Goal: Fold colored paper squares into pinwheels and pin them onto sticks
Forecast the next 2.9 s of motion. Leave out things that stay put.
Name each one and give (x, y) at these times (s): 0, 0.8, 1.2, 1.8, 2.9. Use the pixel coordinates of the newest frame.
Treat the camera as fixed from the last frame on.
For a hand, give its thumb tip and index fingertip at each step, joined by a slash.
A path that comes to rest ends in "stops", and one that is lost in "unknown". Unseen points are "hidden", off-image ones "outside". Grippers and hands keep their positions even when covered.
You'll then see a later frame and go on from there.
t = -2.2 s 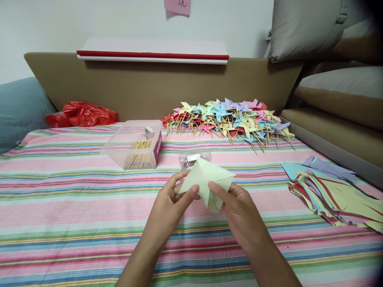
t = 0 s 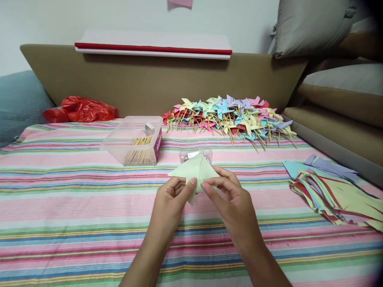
light green paper square: (195, 173) (196, 175) (202, 181) (203, 192) (207, 178)
left hand: (199, 178)/(195, 188) (203, 182)/(196, 193) (200, 184)/(196, 195) (201, 196)/(195, 208) (205, 182)/(206, 189)
right hand: (205, 184)/(204, 185) (204, 183)/(205, 185) (220, 173)/(208, 171) (202, 196)/(197, 190) (208, 180)/(203, 177)

